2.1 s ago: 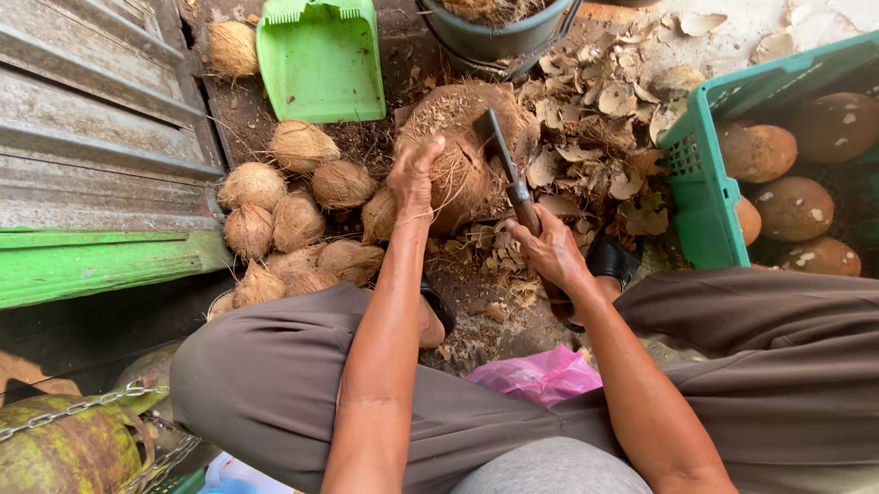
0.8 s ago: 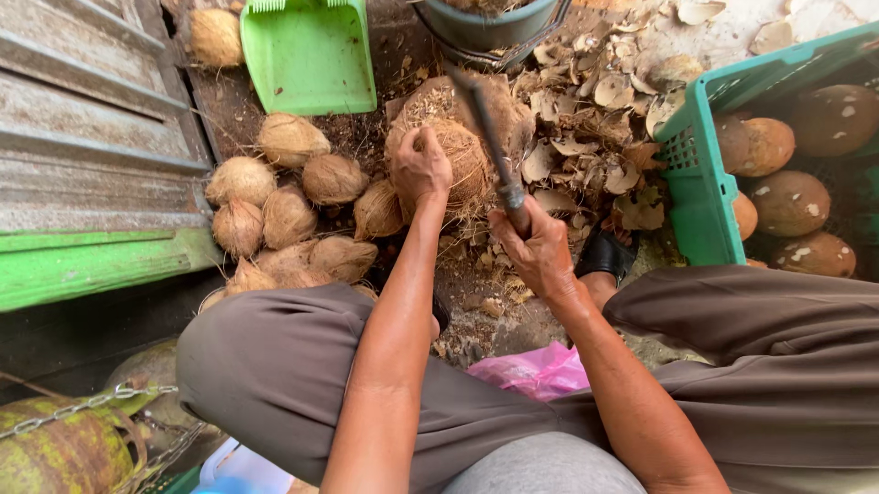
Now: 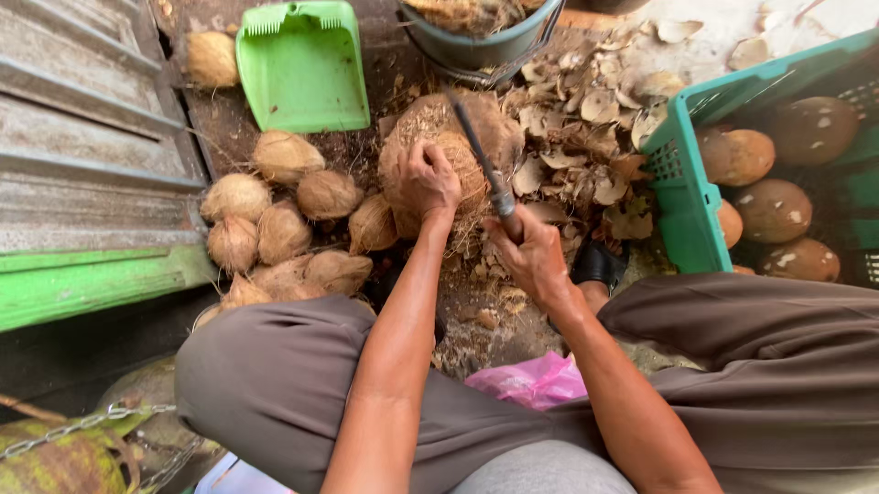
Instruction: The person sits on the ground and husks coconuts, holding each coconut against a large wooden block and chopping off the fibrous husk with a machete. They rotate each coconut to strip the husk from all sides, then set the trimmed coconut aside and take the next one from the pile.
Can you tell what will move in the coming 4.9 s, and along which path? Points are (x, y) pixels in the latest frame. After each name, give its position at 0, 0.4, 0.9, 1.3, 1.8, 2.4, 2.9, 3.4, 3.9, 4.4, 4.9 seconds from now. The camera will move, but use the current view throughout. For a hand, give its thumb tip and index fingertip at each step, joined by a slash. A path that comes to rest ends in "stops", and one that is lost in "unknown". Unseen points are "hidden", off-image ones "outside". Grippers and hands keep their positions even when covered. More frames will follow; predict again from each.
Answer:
brown coconut: (442, 176) (440, 177) (423, 190) (421, 185) (433, 178) (435, 177) (437, 180) (428, 179) stops
machete with wooden handle: (501, 199) (505, 198) (514, 218) (502, 215) (545, 177) (500, 204) (505, 192) (502, 206) (494, 207) (488, 204) (480, 205)
left hand: (430, 143)/(434, 156) (433, 139)/(431, 140) (418, 158)/(415, 148) (441, 172)/(394, 151) (411, 141)/(408, 149) (426, 135)/(422, 143) (429, 139)/(424, 147) (403, 146)/(400, 159) (422, 144)/(414, 145) (418, 141)/(409, 142) (420, 146)/(413, 150)
right hand: (490, 224)/(505, 231) (498, 223)/(508, 223) (506, 239)/(522, 256) (501, 235)/(517, 247) (524, 205)/(531, 223) (490, 216)/(501, 237) (494, 218)/(506, 233) (493, 236)/(505, 247) (484, 227)/(491, 241) (474, 229)/(491, 249) (475, 232)/(494, 246)

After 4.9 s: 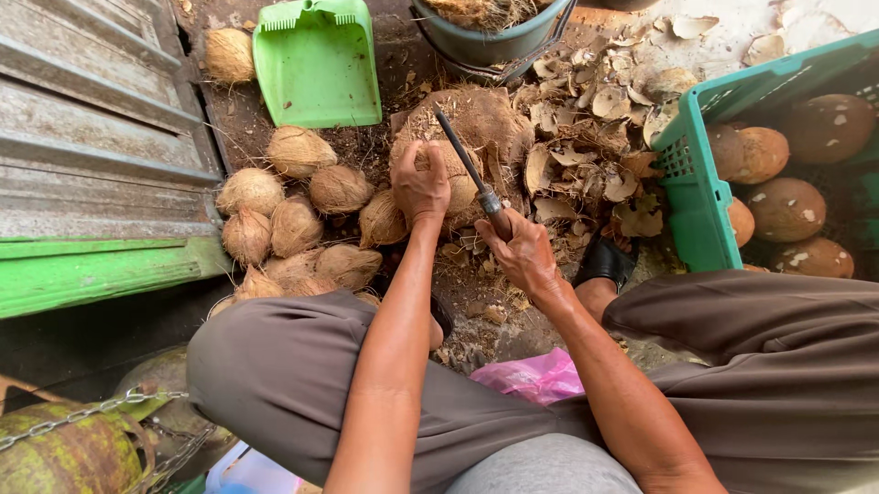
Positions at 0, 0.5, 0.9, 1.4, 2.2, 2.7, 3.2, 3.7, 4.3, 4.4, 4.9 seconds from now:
machete with wooden handle: (489, 200) (505, 205) (511, 211) (537, 182) (542, 190) (524, 203) (521, 200) (498, 212) (503, 207) (506, 207) (522, 191)
left hand: (430, 142)/(423, 146) (433, 148)/(432, 151) (442, 144)/(409, 140) (456, 136)/(433, 135) (447, 127)/(440, 135) (451, 126)/(437, 135) (454, 128)/(438, 131) (436, 152)/(397, 147) (434, 138)/(417, 139) (431, 136)/(415, 139) (425, 130)/(420, 137)
right hand: (483, 227)/(502, 242) (497, 231)/(512, 247) (496, 237)/(511, 247) (517, 212)/(528, 218) (514, 213)/(528, 236) (505, 208)/(518, 231) (509, 225)/(515, 242) (488, 239)/(507, 255) (493, 232)/(506, 238) (493, 233)/(506, 237) (505, 207)/(516, 224)

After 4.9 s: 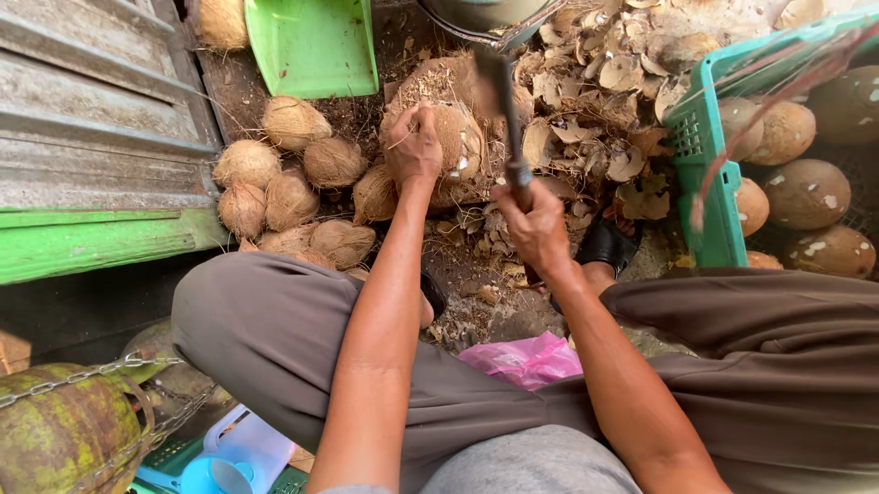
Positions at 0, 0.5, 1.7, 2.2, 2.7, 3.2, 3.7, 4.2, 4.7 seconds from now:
brown coconut: (441, 145) (441, 147) (443, 150) (435, 159) (441, 157) (429, 159) (426, 160) (438, 159) (445, 154)
machete with wooden handle: (518, 170) (502, 177) (511, 177) (507, 175) (501, 184) (506, 180) (556, 155) (505, 180) (519, 177)
left hand: (421, 102)/(419, 109) (428, 103)/(425, 107) (432, 107)/(429, 117) (414, 127)/(404, 128) (428, 130)/(409, 132) (434, 135)/(385, 147) (405, 118)/(400, 127) (434, 118)/(422, 124) (440, 118)/(438, 127)
right hand: (498, 187)/(511, 205) (486, 195)/(504, 216) (502, 202)/(510, 210) (490, 200)/(506, 218) (492, 198)/(497, 212) (493, 207)/(506, 217) (535, 176)/(547, 196) (490, 203)/(503, 219) (503, 196)/(506, 214)

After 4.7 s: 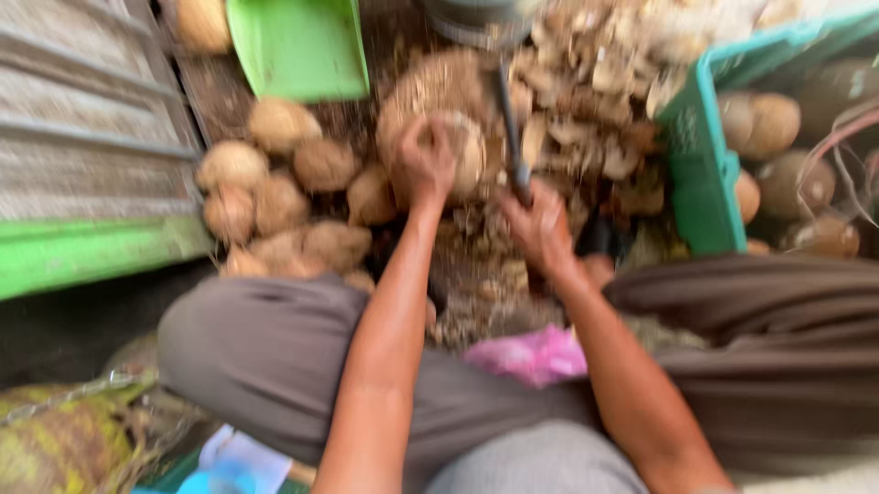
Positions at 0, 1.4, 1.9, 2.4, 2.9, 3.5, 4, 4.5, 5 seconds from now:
machete with wooden handle: (519, 176) (510, 185) (502, 180) (506, 167) (502, 172) (511, 167) (496, 193) (520, 164) (522, 164)
left hand: (437, 119)/(434, 128) (426, 123)/(417, 125) (425, 127)/(393, 122) (422, 142)/(399, 136) (427, 141)/(401, 136) (428, 144)/(400, 134) (424, 143)/(385, 148) (414, 112)/(404, 118) (416, 109)/(411, 122)
right hand: (504, 195)/(507, 213) (493, 209)/(504, 222) (485, 204)/(501, 222) (484, 196)/(495, 216) (485, 195)/(498, 217) (492, 195)/(500, 219) (487, 216)/(499, 229) (498, 189)/(514, 213) (495, 186)/(504, 209)

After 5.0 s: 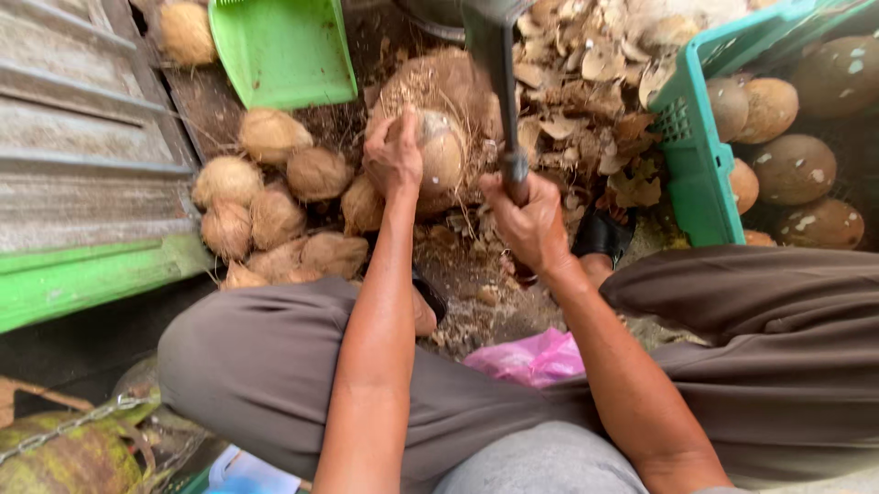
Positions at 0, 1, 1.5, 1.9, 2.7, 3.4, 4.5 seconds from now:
brown coconut: (424, 152) (427, 156) (420, 169) stops
machete with wooden handle: (514, 162) (491, 181) (498, 176) (488, 181) (496, 181) (481, 187) (495, 190)
left hand: (405, 110)/(401, 123) (407, 118)/(396, 128) (391, 132)/(388, 135) (393, 139)/(392, 151) (399, 133)/(393, 148) stops
right hand: (487, 186)/(497, 209) (474, 195)/(488, 215) (478, 199)/(495, 218) (474, 202)/(489, 221) (486, 213)/(498, 225) (471, 213)/(494, 231) (485, 217)/(495, 228)

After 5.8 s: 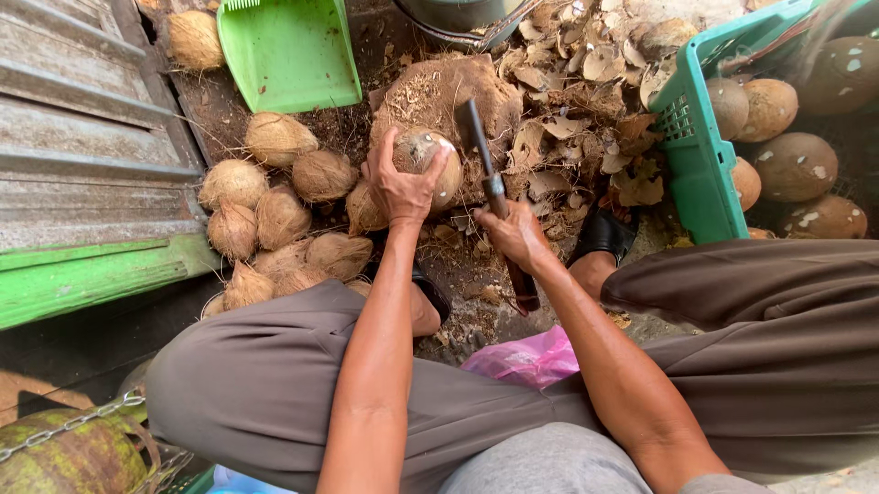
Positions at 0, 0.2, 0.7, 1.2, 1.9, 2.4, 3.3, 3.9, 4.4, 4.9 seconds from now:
machete with wooden handle: (493, 187) (506, 165) (500, 180) (508, 168) (529, 156) (496, 173) (504, 176) (504, 181) (494, 180) (500, 174)
left hand: (441, 147)/(391, 125) (421, 148)/(396, 142) (425, 151)/(393, 148) (428, 154)/(396, 147) (423, 150)/(385, 146) (415, 138)/(385, 152) (426, 143)/(374, 161) (451, 156)/(396, 123) (396, 123)/(397, 133) (402, 127)/(398, 133)
right hand: (478, 211)/(491, 225) (486, 195)/(500, 213) (481, 203)/(495, 220) (488, 198)/(499, 215) (508, 189)/(525, 201) (480, 200)/(494, 216) (489, 208)/(505, 220) (489, 204)/(503, 213) (479, 199)/(498, 219) (477, 194)/(495, 218)

